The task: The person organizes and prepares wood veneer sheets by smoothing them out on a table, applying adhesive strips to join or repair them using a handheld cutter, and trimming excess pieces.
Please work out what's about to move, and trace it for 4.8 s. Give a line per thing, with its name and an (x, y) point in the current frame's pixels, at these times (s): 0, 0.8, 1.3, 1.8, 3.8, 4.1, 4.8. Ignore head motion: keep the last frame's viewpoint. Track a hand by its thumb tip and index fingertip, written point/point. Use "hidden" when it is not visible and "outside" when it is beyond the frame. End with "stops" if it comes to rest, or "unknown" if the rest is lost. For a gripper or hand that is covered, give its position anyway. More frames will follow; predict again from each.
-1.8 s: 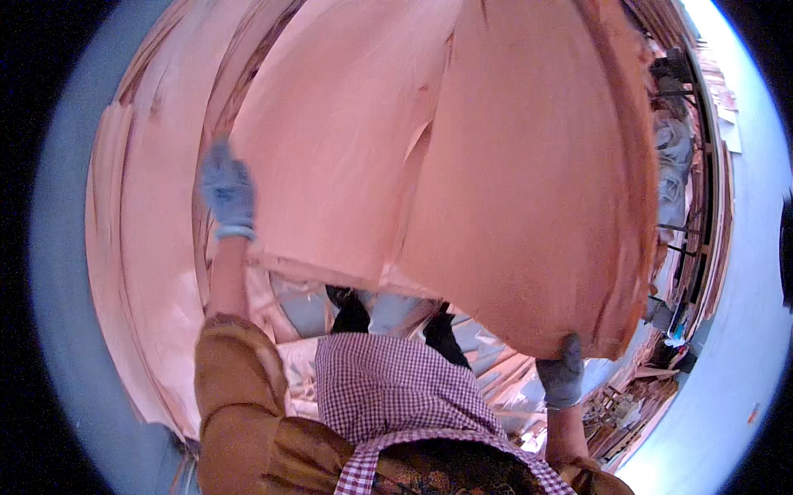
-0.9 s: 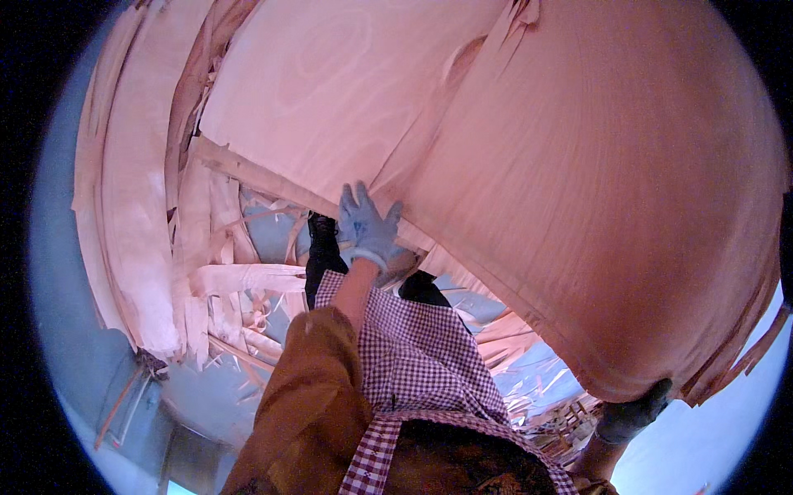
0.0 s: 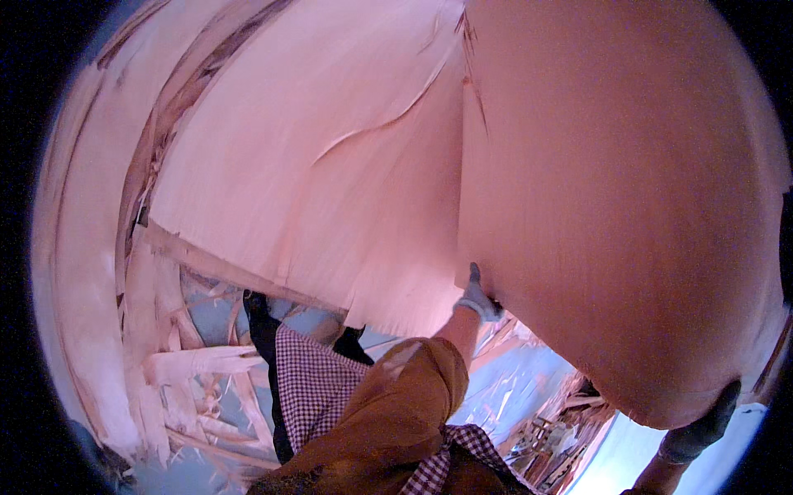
large wood veneer sheets: (613, 198) hidden (715, 182) (460, 169) (487, 102) stops
left hand: (474, 266)/(498, 275) (248, 69)/(248, 81) (99, 134)/(97, 105) (282, 250)/(254, 244) (554, 291)/(547, 290) (592, 336)/(588, 333) (626, 344)/(626, 341)

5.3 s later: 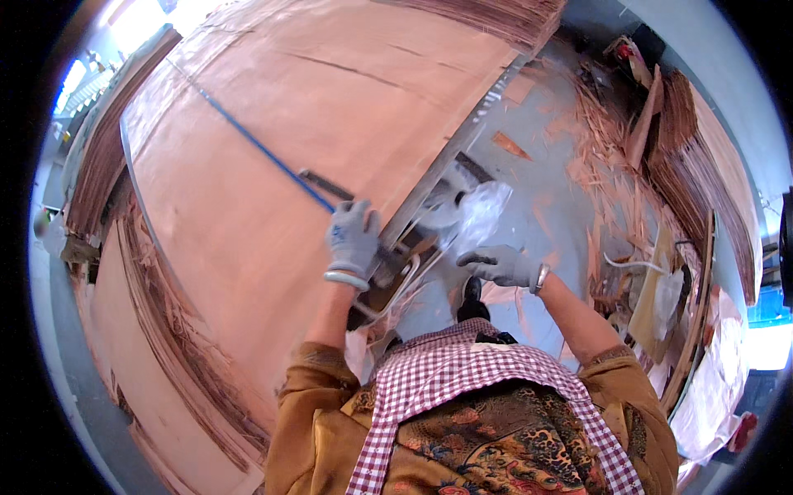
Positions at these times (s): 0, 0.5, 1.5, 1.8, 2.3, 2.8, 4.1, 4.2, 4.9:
black utility knife: (327, 186) (304, 197) (529, 98) (498, 106) (519, 79) (464, 54) (487, 14) outside (385, 47)
white adhesive tape strip: hidden hidden hidden (482, 119) (502, 94) (453, 70) (481, 34) (501, 17) (404, 54)
left hand: (368, 213)/(363, 205) (326, 203)/(304, 209) (483, 119)/(479, 116) (487, 125)/(483, 122) (464, 116)/(458, 110) (480, 91)/(468, 80) (469, 84)/(451, 78) (455, 74)/(441, 71) (402, 61)/(382, 56)
right hand: (474, 268)/(464, 262) (493, 143)/(484, 148) (520, 115)/(514, 116) (498, 122)/(488, 123) (516, 94)/(511, 99) (470, 67)/(463, 71) (490, 30)/(490, 34) outside/(479, 2) (395, 56)/(394, 58)

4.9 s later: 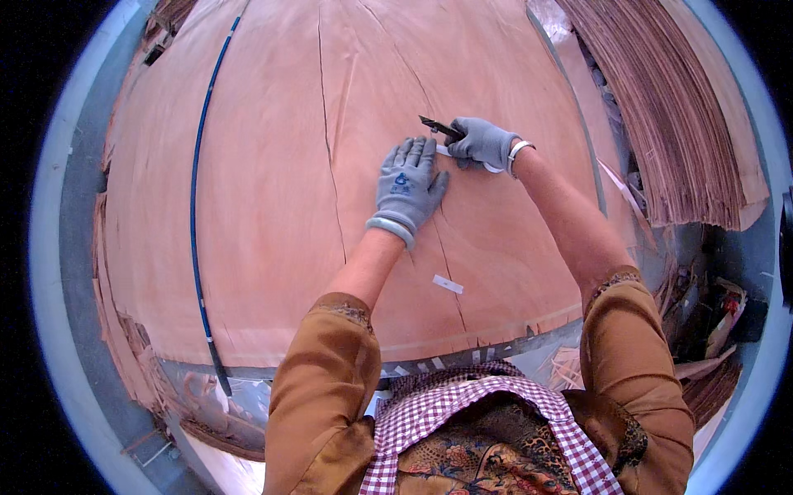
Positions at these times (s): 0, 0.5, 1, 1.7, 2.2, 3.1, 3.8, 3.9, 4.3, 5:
black utility knife: (442, 129) (465, 149) (438, 197) (351, 110) (347, 110) (351, 104) (362, 103) (362, 103) (350, 227) (390, 278)
white adhesive tape strip: (465, 158) (455, 159) (438, 234) (398, 156) (400, 148) (411, 141) (416, 145) (414, 148) (346, 262) (422, 285)
left hand: (444, 173)/(426, 139) (441, 174)/(434, 144) (394, 231)/(406, 227) (276, 165)/(286, 163) (337, 171)/(333, 154) (339, 161)/(337, 144) (342, 158)/(333, 130) (342, 157)/(333, 128) (305, 183)/(301, 158) (374, 290)/(355, 257)
right hand: (451, 151)/(451, 148) (462, 171)/(469, 174) (428, 225)/(426, 237) (350, 138)/(353, 145) (352, 132)/(347, 133) (355, 125)/(349, 127) (373, 117)/(370, 118) (376, 122)/(376, 123) (354, 255)/(355, 256) (396, 295)/(407, 296)

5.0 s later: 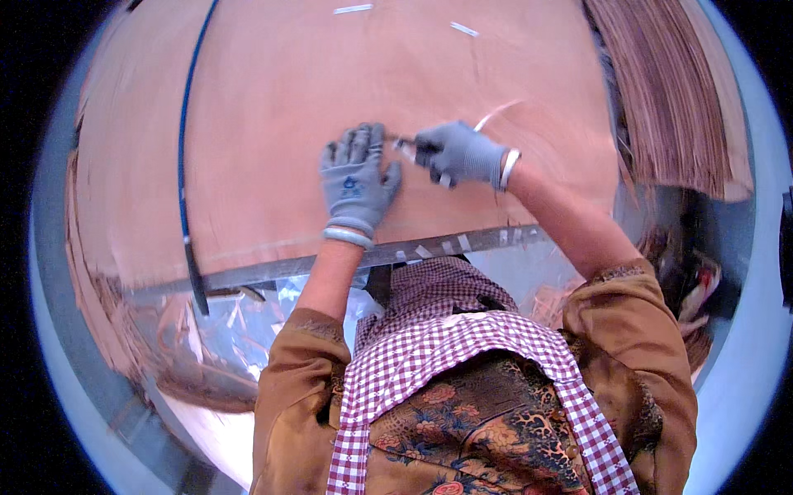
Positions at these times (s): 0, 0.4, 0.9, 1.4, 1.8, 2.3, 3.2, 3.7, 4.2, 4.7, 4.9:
black utility knife: (418, 146) (560, 306) (644, 287) (671, 181) (670, 106) outside hidden hidden outside outside outside
white adhesive tape strip: (452, 155) (538, 300) (631, 281) (660, 177) (663, 108) (631, 4) hidden hidden outside outside outside
left hand: (393, 165)/(376, 128) (392, 165)/(380, 128) (503, 191)/(488, 153) (499, 206)/(485, 169) (629, 98)/(625, 89) unknown
right hand: (424, 164)/(434, 168) (556, 318)/(552, 314) (636, 291)/(630, 285) (667, 189)/(661, 183) (669, 113)/(664, 108) (639, 7)/(627, 2) unknown

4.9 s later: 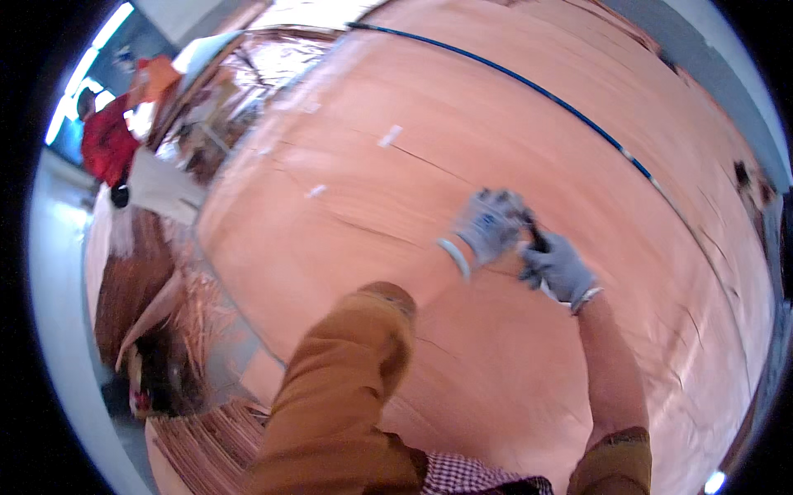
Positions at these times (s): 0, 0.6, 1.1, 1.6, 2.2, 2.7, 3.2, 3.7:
black utility knife: (535, 234) (550, 264) (553, 284) (526, 302) (413, 220) (368, 319) outside outside
white adhesive tape strip: (538, 278) (537, 323) (540, 335) (518, 358) (422, 274) (498, 400) outside outside
left hand: (515, 235)/(526, 214) (475, 280)/(489, 248) (508, 297)/(520, 265) (507, 300)/(525, 275) (369, 254)/(365, 224) (386, 276)/(402, 247) (475, 403)/(496, 380) (489, 432)/(508, 410)
right hand: (519, 249)/(523, 257) (528, 284)/(526, 276) (536, 302)/(543, 302) (508, 318)/(510, 318) (400, 237)/(403, 236) (373, 341)/(380, 344) outside outside

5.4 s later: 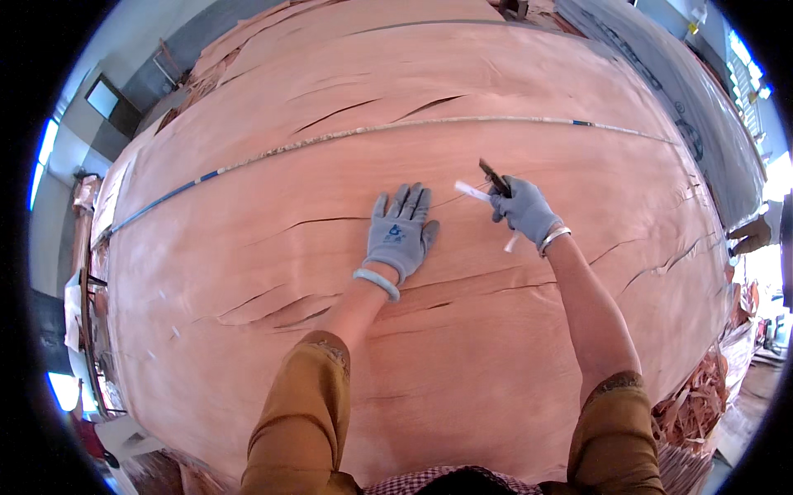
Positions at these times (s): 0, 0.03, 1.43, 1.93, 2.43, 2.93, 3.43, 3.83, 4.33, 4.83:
black utility knife: (497, 181) (495, 175) (385, 186) (389, 205) (322, 209) (289, 229) (516, 409) (512, 407) outside outside
white adhesive tape strip: (483, 198) (475, 191) (366, 203) (375, 222) (311, 230) (281, 238) (257, 245) (257, 245) (257, 245) hidden
left hand: (433, 226)/(423, 193) (433, 225)/(423, 192) (341, 243)/(331, 210) (364, 241)/(366, 216) (291, 257)/(281, 230) (272, 254)/(275, 238) (287, 295)/(277, 264) (337, 330)/(326, 298) (471, 442)/(480, 420) (598, 472)/(608, 453)
right hand: (489, 201)/(492, 200) (486, 196)/(487, 196) (376, 209)/(382, 210) (383, 226)/(393, 228) (307, 229)/(319, 232) (291, 242)/(298, 241) (500, 421)/(496, 411) (502, 417)/(502, 414) outside outside

